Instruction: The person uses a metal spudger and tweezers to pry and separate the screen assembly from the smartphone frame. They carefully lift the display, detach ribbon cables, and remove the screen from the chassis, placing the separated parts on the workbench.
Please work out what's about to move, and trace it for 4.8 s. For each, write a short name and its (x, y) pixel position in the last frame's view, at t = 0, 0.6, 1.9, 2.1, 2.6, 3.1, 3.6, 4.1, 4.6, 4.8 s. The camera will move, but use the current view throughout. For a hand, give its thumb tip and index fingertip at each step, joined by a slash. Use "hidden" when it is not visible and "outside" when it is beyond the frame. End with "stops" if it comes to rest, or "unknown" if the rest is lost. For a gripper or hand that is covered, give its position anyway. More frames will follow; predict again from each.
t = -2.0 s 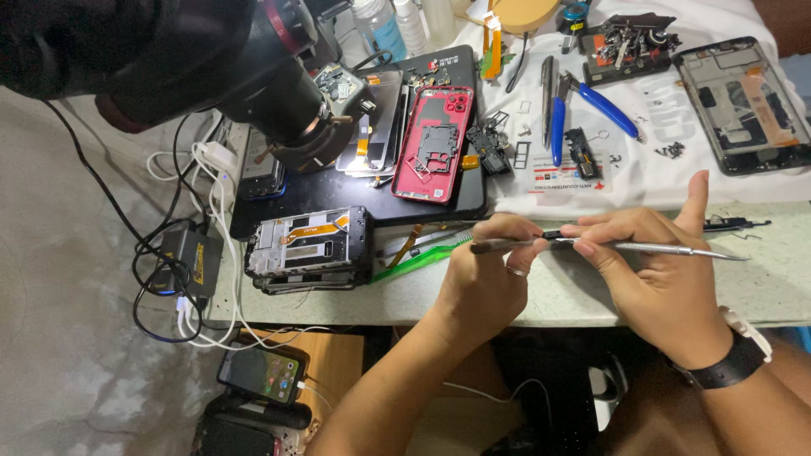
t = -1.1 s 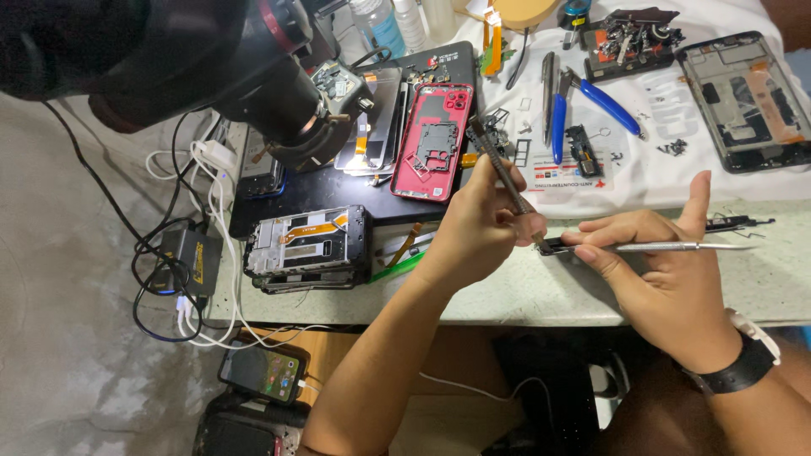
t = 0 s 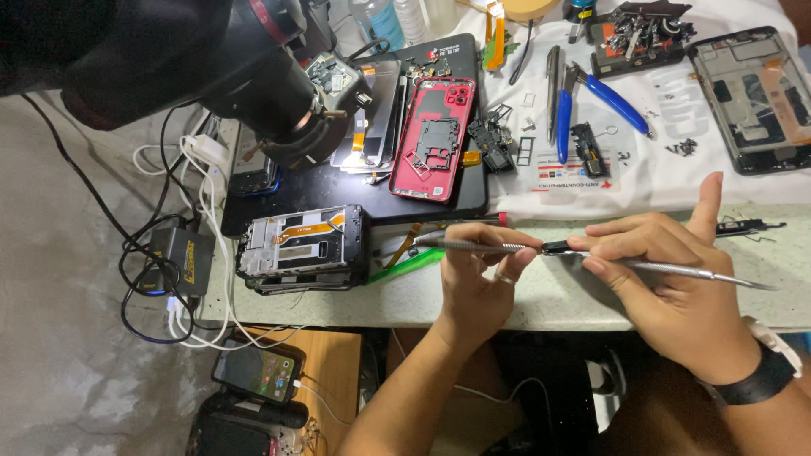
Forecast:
smartphone frame with orange ribbon cable: (649, 237) (642, 238) (631, 226) (626, 224) (637, 230) (651, 228) (672, 231) (636, 233) (668, 236) (671, 241)
dark ribbed metal pry tool: (479, 246) (485, 224) (481, 265) (480, 267) (484, 230) (471, 265) (532, 279) (526, 278) (534, 330) (545, 319)
slim silver metal spudger: (672, 269) (676, 274) (681, 283) (674, 285) (683, 284) (683, 277) (687, 281) (777, 253) outside outside
left hand: (530, 250)/(496, 237) (534, 245)/(498, 220) (532, 259)/(498, 252) (536, 261)/(503, 252) (532, 248)/(500, 227) (536, 257)/(501, 250) (577, 264)/(561, 255) (574, 260)/(558, 254) (582, 272)/(567, 283) (585, 276)/(566, 287)
right hand: (592, 257)/(595, 266) (595, 263)/(599, 274) (604, 274)/(604, 273) (601, 271)/(604, 269) (604, 274)/(602, 273) (604, 268)/(603, 271) (608, 267)/(611, 265) (682, 242)/(685, 247) (795, 238)/(789, 232) outside/(809, 244)

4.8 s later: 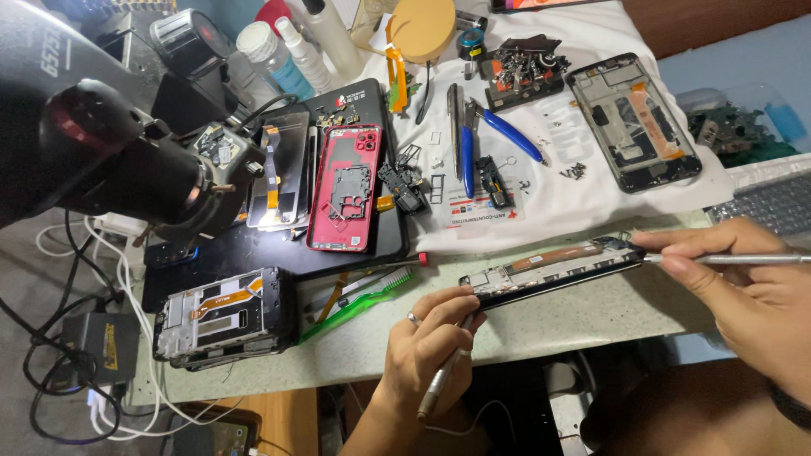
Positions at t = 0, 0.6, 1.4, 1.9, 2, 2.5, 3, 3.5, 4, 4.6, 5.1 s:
smartphone frame with orange ribbon cable: (551, 271) (549, 274) (548, 269) (575, 254) (568, 252) (564, 257) (579, 270) (572, 259) stops
phone screen panel with blue backing: (558, 282) (554, 283) (577, 270) (595, 260) (589, 257) (578, 264) (581, 281) (576, 269) (576, 272) (573, 265) (575, 272)
dark ribbed metal pry tool: (444, 370) (428, 365) (509, 319) (469, 232) (455, 232) (434, 259) (405, 360) (443, 363) (455, 396) (451, 339) (431, 277)
slim silver metal spudger: (735, 258) (738, 255) (574, 360) (516, 314) (507, 311) (518, 336) (603, 354) (604, 341) (592, 348) (584, 344) (583, 345)
left hand: (479, 317)/(458, 335) (474, 310)/(448, 326) (476, 316)/(491, 294) (492, 275)/(477, 226) (486, 273)/(467, 234) (486, 272)/(441, 246) (491, 340)/(426, 340) (519, 335)/(453, 337) (534, 339)/(477, 355) (522, 318)/(478, 312) (517, 291)/(458, 267)
right hand: (672, 258)/(669, 257) (676, 255)/(668, 254) (540, 314)/(544, 272) (494, 328)/(504, 247) (494, 325)/(495, 247) (507, 310)/(512, 254) (543, 302)/(612, 243) (541, 298)/(611, 233) (532, 305)/(606, 243) (530, 302)/(595, 242) (529, 296)/(601, 245)

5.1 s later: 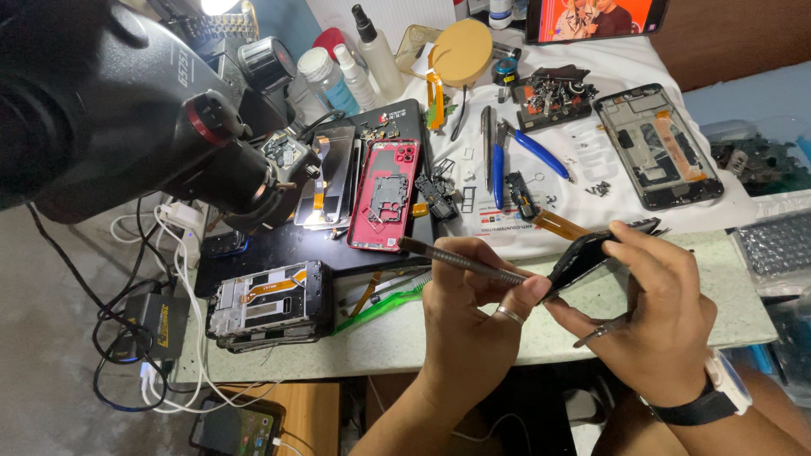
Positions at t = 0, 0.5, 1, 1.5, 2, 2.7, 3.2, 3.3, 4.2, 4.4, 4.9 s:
smartphone frame with orange ribbon cable: (589, 253) (588, 257) (596, 253) (595, 252) (585, 256) (582, 261) (583, 262) (584, 261) (577, 260) (576, 261) (570, 263)
phone screen panel with blue backing: (594, 267) (593, 276) (602, 269) (601, 268) (592, 271) (592, 282) (597, 294) (596, 292) (591, 296) (590, 295) (586, 300)
dark ribbed metal pry tool: (466, 263) (464, 252) (470, 334) (486, 352) (491, 346) (459, 262) (461, 254) (475, 280) (461, 324) (457, 348) (449, 353)
slim silver metal spudger: (599, 332) (601, 334) (616, 327) (609, 329) (594, 332) (585, 337) (590, 338) (591, 337) (586, 339) (586, 337) (578, 340)
left hand: (542, 279)/(491, 256) (539, 278)/(489, 255) (544, 312)/(491, 306) (558, 312)/(513, 320) (552, 303)/(511, 304) (529, 285)/(484, 264) (531, 286)/(485, 258) (531, 292)/(481, 270) (526, 310)/(485, 305) (527, 321)/(488, 320) (518, 318)/(481, 323)
right hand: (552, 290)/(618, 242) (550, 296)/(626, 253) (559, 292)/(644, 242) (554, 296)/(638, 245) (546, 297)/(620, 249) (546, 305)/(611, 258) (548, 309)/(625, 269) (549, 306)/(627, 268) (543, 304)/(620, 276) (547, 303)/(617, 281) (539, 306)/(612, 284)

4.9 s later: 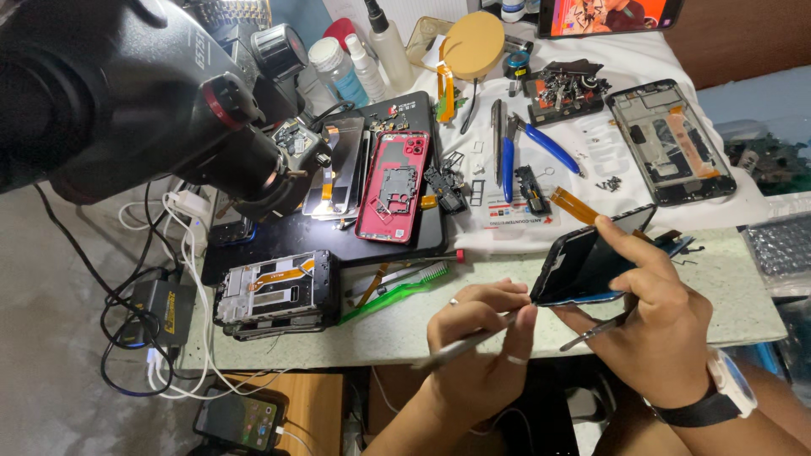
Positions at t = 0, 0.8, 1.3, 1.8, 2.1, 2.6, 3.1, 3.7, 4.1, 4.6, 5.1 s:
smartphone frame with orange ribbon cable: (584, 257) (580, 255) (575, 259) (575, 263) (574, 262) (572, 263) (575, 257) (579, 252) (580, 251) (593, 254) (586, 277)
phone screen panel with blue backing: (599, 294) (593, 282) (581, 284) (589, 269) (587, 269) (585, 270) (589, 269) (598, 262) (598, 264) (602, 270) (606, 291)
dark ribbed metal pry tool: (463, 343) (440, 268) (439, 270) (501, 324) (503, 327) (504, 347) (497, 343) (499, 323) (499, 320) (506, 314) (526, 317)
slim silver metal spudger: (590, 333) (579, 337) (574, 340) (567, 346) (565, 346) (563, 346) (569, 360) (561, 359) (562, 362) (560, 366) (554, 388)
left hand: (532, 310)/(495, 313) (474, 274)/(482, 271) (479, 272)/(494, 281) (533, 309)/(518, 289) (530, 303)/(516, 287) (530, 300)/(514, 291) (523, 292)/(509, 291) (518, 284)/(506, 284) (515, 281)/(506, 280) (516, 286)/(505, 273) (490, 309)/(502, 281)
right hand: (551, 300)/(627, 278) (549, 307)/(612, 275) (549, 310)/(603, 277) (547, 314)/(598, 285) (549, 315)/(597, 286) (547, 312)/(592, 287) (567, 314)/(581, 295) (566, 319)/(566, 300) (569, 325)/(560, 303) (574, 326)/(553, 300) (552, 347)/(542, 322)

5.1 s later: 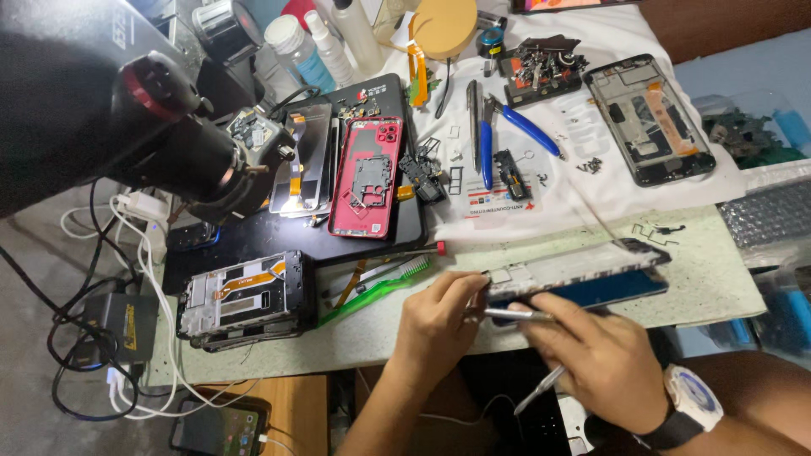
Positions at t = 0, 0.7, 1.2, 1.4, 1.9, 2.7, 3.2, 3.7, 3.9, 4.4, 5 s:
smartphone frame with orange ribbon cable: (570, 269) (551, 285) (549, 260) (545, 258) (546, 258) (557, 276) (563, 292) (550, 288) (545, 291) (533, 288) (530, 287)
phone screen panel with blue backing: (593, 293) (576, 293) stops
dark ribbed metal pry tool: (509, 314) (505, 335) (482, 307) (482, 304) (487, 308) (509, 349) (512, 384) (511, 376) (506, 371) (478, 357) (469, 351)
slim silver metal spudger: (541, 388) (679, 272) (676, 244) (669, 235) (659, 240) (680, 246) (730, 328) (730, 277) (696, 231) (661, 227) (643, 227)
left hand: (472, 307)/(482, 278) (454, 312)/(468, 284) (455, 293)/(460, 277) (455, 289)/(458, 274) (457, 291)/(459, 279) (465, 315)/(473, 293) (465, 317)/(457, 324) (458, 310)/(452, 321) (456, 309)/(446, 332) (447, 302)/(439, 310) (443, 301)/(439, 297)
right hand: (537, 344)/(525, 319) (648, 278)/(642, 252) (628, 259)/(627, 222) (628, 254)/(620, 215) (628, 249)/(631, 212) (642, 275)/(628, 240) (663, 287)/(678, 243) (656, 255)/(653, 225) (624, 257)/(612, 238) (597, 262)/(590, 243) (591, 266)/(587, 249)

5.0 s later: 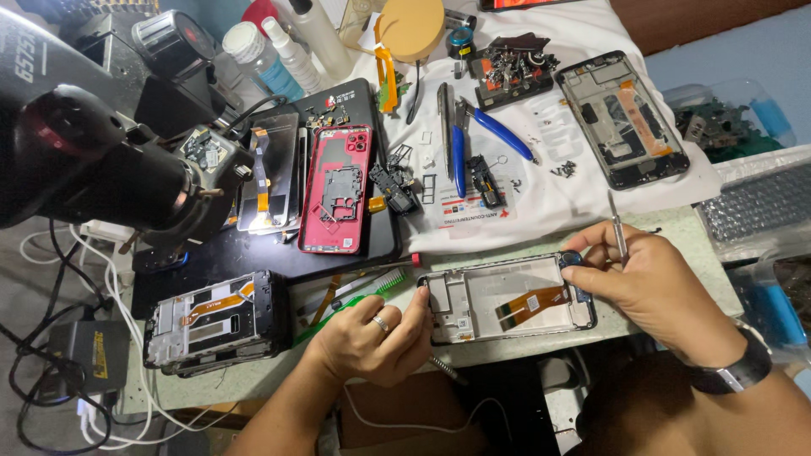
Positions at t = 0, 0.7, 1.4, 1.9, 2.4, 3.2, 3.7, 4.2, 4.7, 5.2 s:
smartphone frame with orange ribbon cable: (507, 298) (506, 296) (508, 301) (507, 300) (510, 295) (506, 268) (514, 261) (516, 249) (522, 259) (524, 258)
phone screen panel with blue backing: (528, 319) (528, 319) (528, 319) (528, 319) (528, 319) (528, 319) (502, 300) (494, 280) (512, 302) (511, 301)
dark ribbed metal pry tool: (446, 369) (448, 366) (449, 371) (449, 370) (439, 371) (428, 346) (365, 308) (367, 303) (407, 293) (415, 302)
slim silver metal spudger: (618, 232) (621, 229) (613, 233) (612, 235) (636, 224) (708, 268) (570, 320) (558, 315) (564, 345) (564, 350)
left hand: (418, 317)/(414, 313) (416, 311)/(411, 311) (418, 310)/(413, 314) (417, 312)/(413, 315) (416, 308)/(414, 310) (427, 296)/(424, 280) (400, 280)/(392, 280) (411, 282)/(411, 274) (441, 279)/(433, 272) (444, 278)/(433, 271)
right hand: (568, 274)/(565, 256) (569, 265)/(565, 256) (569, 271)/(568, 260) (569, 270)/(566, 258) (593, 247)/(572, 239) (618, 263)/(628, 234) (565, 293)/(551, 269) (563, 286)/(541, 252) (592, 320)/(558, 297) (594, 332)/(552, 298)

